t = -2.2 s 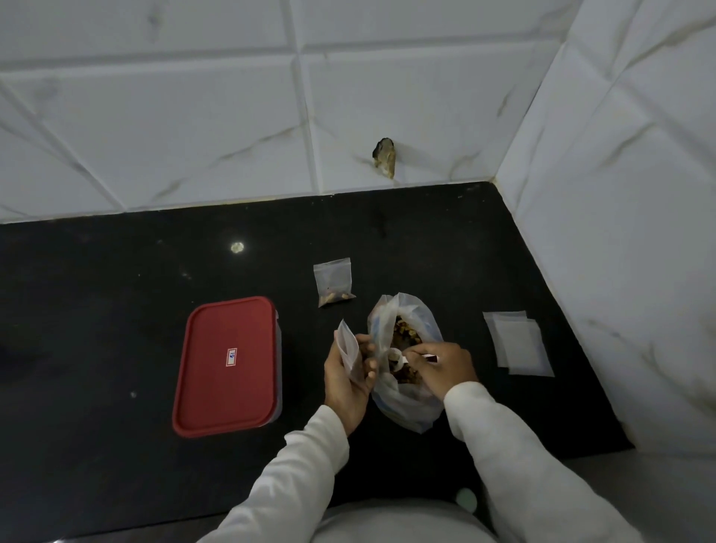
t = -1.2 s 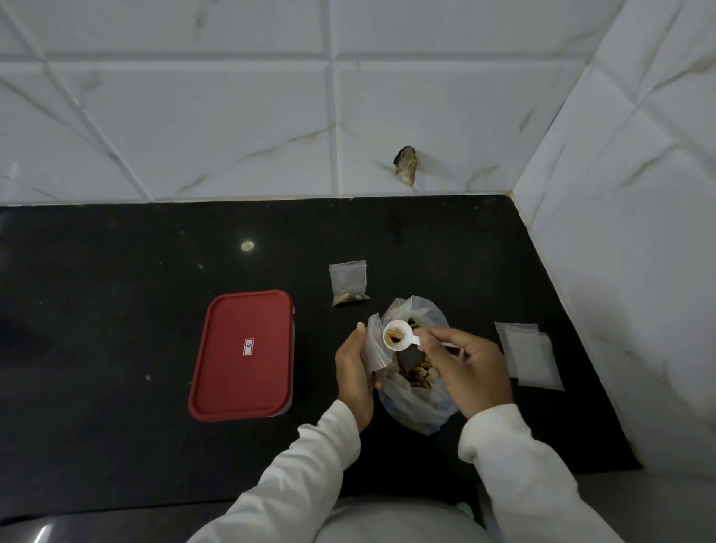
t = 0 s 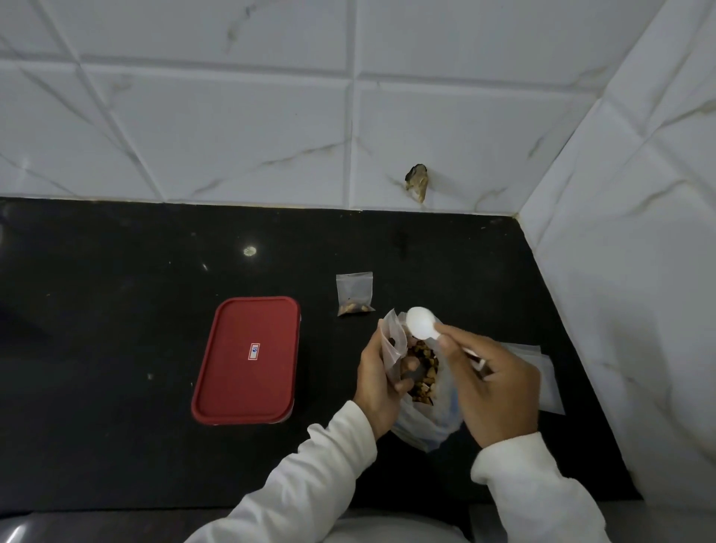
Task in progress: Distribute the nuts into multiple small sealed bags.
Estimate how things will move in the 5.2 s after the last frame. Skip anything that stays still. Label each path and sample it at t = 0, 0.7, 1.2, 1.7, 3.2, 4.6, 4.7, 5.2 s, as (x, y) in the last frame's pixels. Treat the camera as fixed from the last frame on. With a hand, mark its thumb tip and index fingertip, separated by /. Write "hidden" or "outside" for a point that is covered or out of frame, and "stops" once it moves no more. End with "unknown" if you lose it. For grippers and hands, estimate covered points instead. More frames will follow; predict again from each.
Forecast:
white plastic measuring scoop: (432, 330) (424, 372) (429, 376) (435, 380) stops
small clear zip bag: (393, 347) (381, 346) (392, 339) (390, 326) (400, 348) (376, 364) (367, 356) (362, 298)
left hand: (389, 325)/(415, 333) (369, 323)/(399, 335) (364, 315)/(392, 332) (370, 315)/(381, 327) (387, 321)/(395, 320) (367, 331)/(383, 341) (357, 326)/(374, 339) (342, 293)/(347, 295)
right hand: (443, 339)/(440, 334) (427, 356)/(430, 351) (408, 340)/(412, 346) (410, 332)/(408, 332) (416, 320)/(416, 320) (396, 337)/(395, 344) (383, 338)/(382, 347) (373, 287)/(375, 294)

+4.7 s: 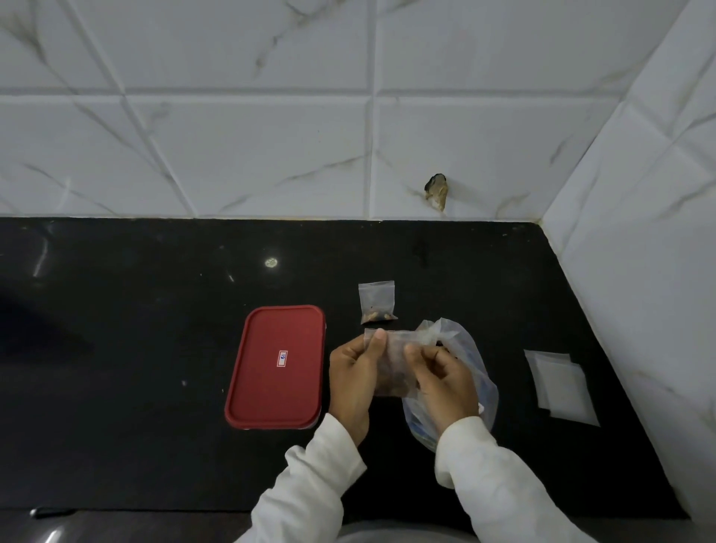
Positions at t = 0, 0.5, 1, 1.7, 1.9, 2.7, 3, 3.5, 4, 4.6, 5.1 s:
small clear zip bag: (393, 363) (385, 306) (380, 301) (380, 310) stops
small clear zip bag: (569, 392) (569, 392) (569, 392) (569, 392) (569, 392) (570, 390) (573, 395) (544, 355) (412, 349) (351, 369) (384, 388)
left hand: (382, 333)/(399, 346) (366, 302)/(371, 303) (363, 305)/(366, 304) (490, 310)/(493, 299) (554, 359)/(560, 345) (559, 392)/(552, 371) (567, 396)/(564, 378) (517, 316)/(531, 341) (403, 324)/(416, 328) (373, 366)/(374, 383) (388, 375)/(387, 379)
right hand: (408, 345)/(407, 355) (396, 295)/(398, 302) (396, 299)/(400, 298) (500, 317)/(499, 309) (577, 359)/(577, 352) (586, 397)/(591, 389) (593, 397)/(593, 396) (563, 375)/(567, 373) (431, 379)/(437, 374) (363, 389)/(362, 373) (389, 391)/(391, 390)

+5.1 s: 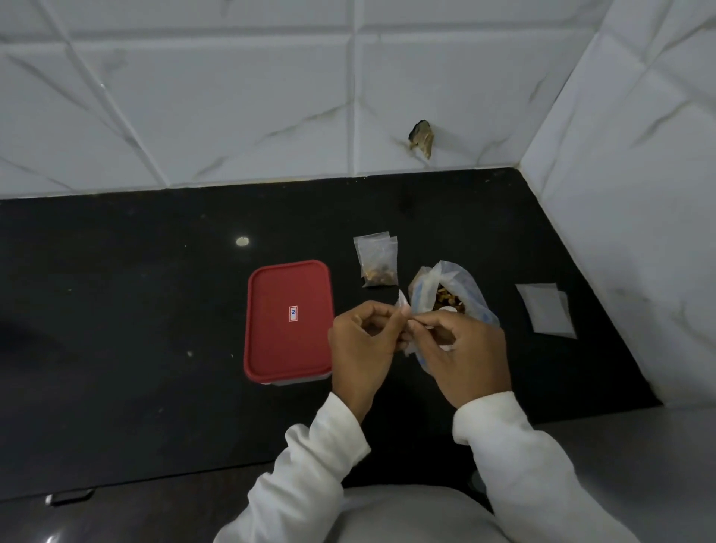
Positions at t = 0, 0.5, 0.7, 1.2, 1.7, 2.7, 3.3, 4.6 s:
white plastic measuring scoop: (451, 312) (451, 312) (451, 312) hidden hidden (449, 328) (444, 333) (465, 305)
small clear zip bag: (405, 321) (472, 315) (480, 312) (497, 299) (454, 305) (409, 327) (420, 319) (433, 312)
left hand: (406, 309)/(405, 315) (432, 317)/(431, 320) (442, 312)/(439, 312) (430, 280)/(424, 285) (407, 290)/(436, 302) (384, 314)/(416, 323) (390, 307)/(421, 315) (394, 295)/(418, 305)
right hand: (410, 323)/(411, 323) (464, 302)/(471, 303) (453, 314)/(465, 302) (464, 299)/(471, 291) (450, 291)/(451, 292) (452, 333)/(446, 330) (458, 331)/(444, 332) (477, 305)/(466, 297)

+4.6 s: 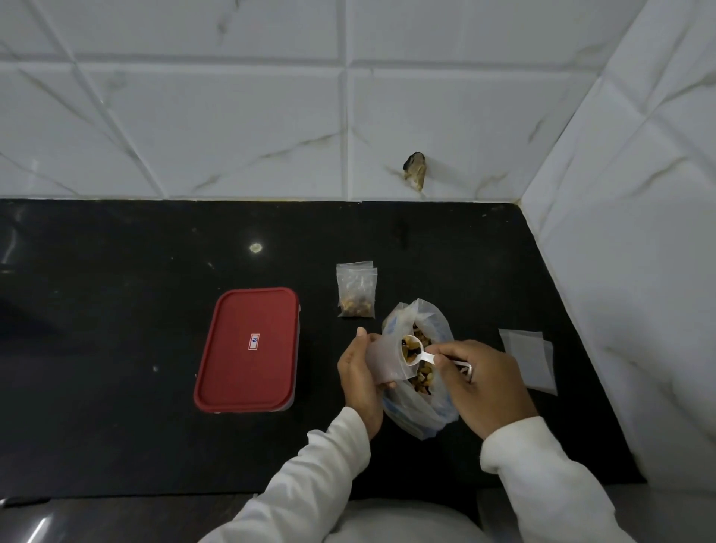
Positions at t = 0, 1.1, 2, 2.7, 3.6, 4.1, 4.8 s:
white plastic measuring scoop: (422, 355) (407, 328) (431, 349) (432, 368) (429, 378) (440, 353) (408, 350)
small clear zip bag: (388, 358) (398, 326) (373, 367) (386, 372) (382, 370) (390, 369) (389, 359)
left hand: (361, 331)/(387, 343) (381, 302)/(408, 323) (355, 348)/(379, 354) (368, 351)/(385, 358) (365, 351)/(379, 352) (368, 344)/(386, 350) (368, 334)/(394, 346)
right hand: (435, 356)/(423, 346) (422, 375)/(423, 339) (438, 413)/(433, 367) (446, 375)/(434, 367) (446, 382)/(435, 375) (460, 360)/(449, 349) (436, 361)/(432, 368)

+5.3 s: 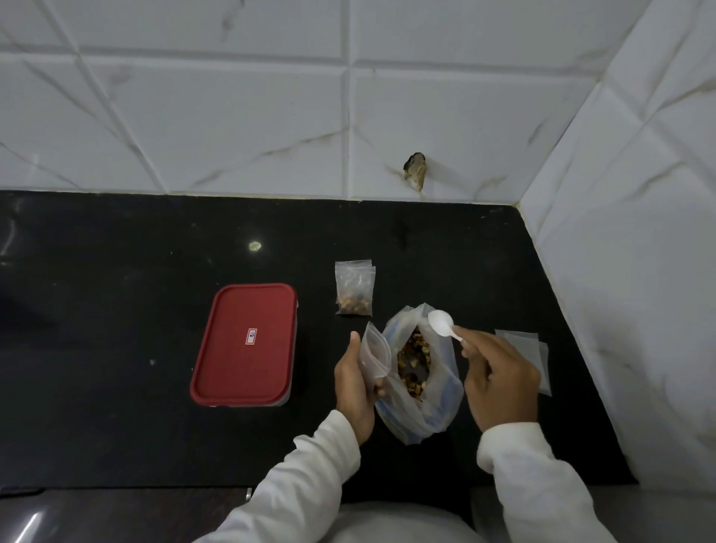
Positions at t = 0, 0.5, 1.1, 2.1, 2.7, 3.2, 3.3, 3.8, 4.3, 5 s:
white plastic measuring scoop: (449, 329) (415, 351) (414, 389) (427, 353) (413, 359) (392, 336) (394, 338) (409, 326) (429, 370) (395, 366)
small clear zip bag: (376, 356) (372, 363) (376, 364) (384, 364) (391, 363) (389, 346) (389, 346) (392, 341) (380, 342) (375, 336)
left hand: (361, 334)/(382, 343) (359, 345)/(382, 357) (358, 343)/(373, 349) (363, 344)/(377, 351) (367, 339)/(387, 354) (368, 319)/(409, 334) (370, 318)/(409, 333) (373, 318)/(408, 329) (345, 319)/(368, 342) (355, 321)/(366, 333)
right hand: (469, 352)/(460, 334) (417, 376)/(415, 350) (425, 384)/(407, 386) (449, 362)/(432, 350) (429, 356)/(411, 350) (419, 415)/(412, 363) (417, 414)/(414, 365) (438, 341)/(423, 325) (434, 376)/(428, 368) (393, 326)/(393, 326)

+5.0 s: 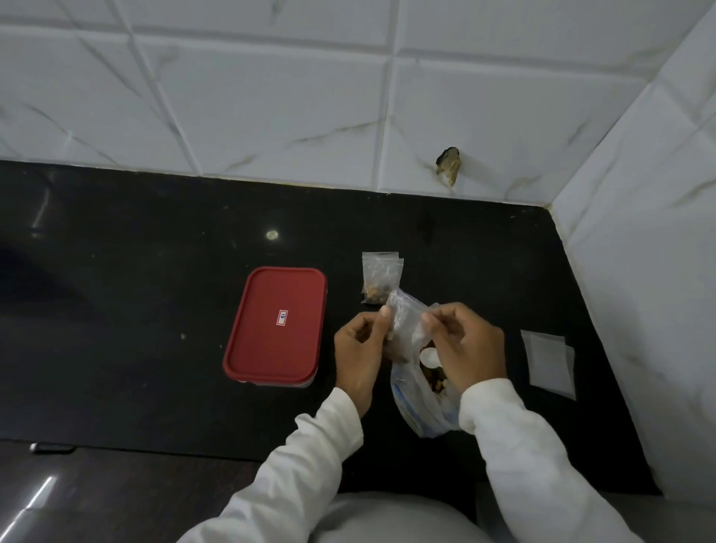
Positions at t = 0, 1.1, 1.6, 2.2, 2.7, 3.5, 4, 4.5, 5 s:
small clear zip bag: (407, 326) (383, 322) (379, 319) (384, 321) (386, 322) (390, 297) stops
left hand: (387, 309)/(396, 322) (389, 300)/(390, 305) (379, 294)/(384, 299) (375, 294)/(379, 297) (368, 295)/(376, 301) (366, 291)/(369, 284) (364, 287)/(368, 279) (454, 286)/(455, 270) (548, 374)/(541, 348)
right hand: (426, 316)/(426, 317) (401, 298)/(394, 301) (397, 294)/(395, 295) (405, 295)/(404, 300) (409, 299)/(407, 304) (404, 282)/(404, 286) (401, 282)/(405, 284) (488, 279)/(485, 273) (568, 366)/(575, 359)

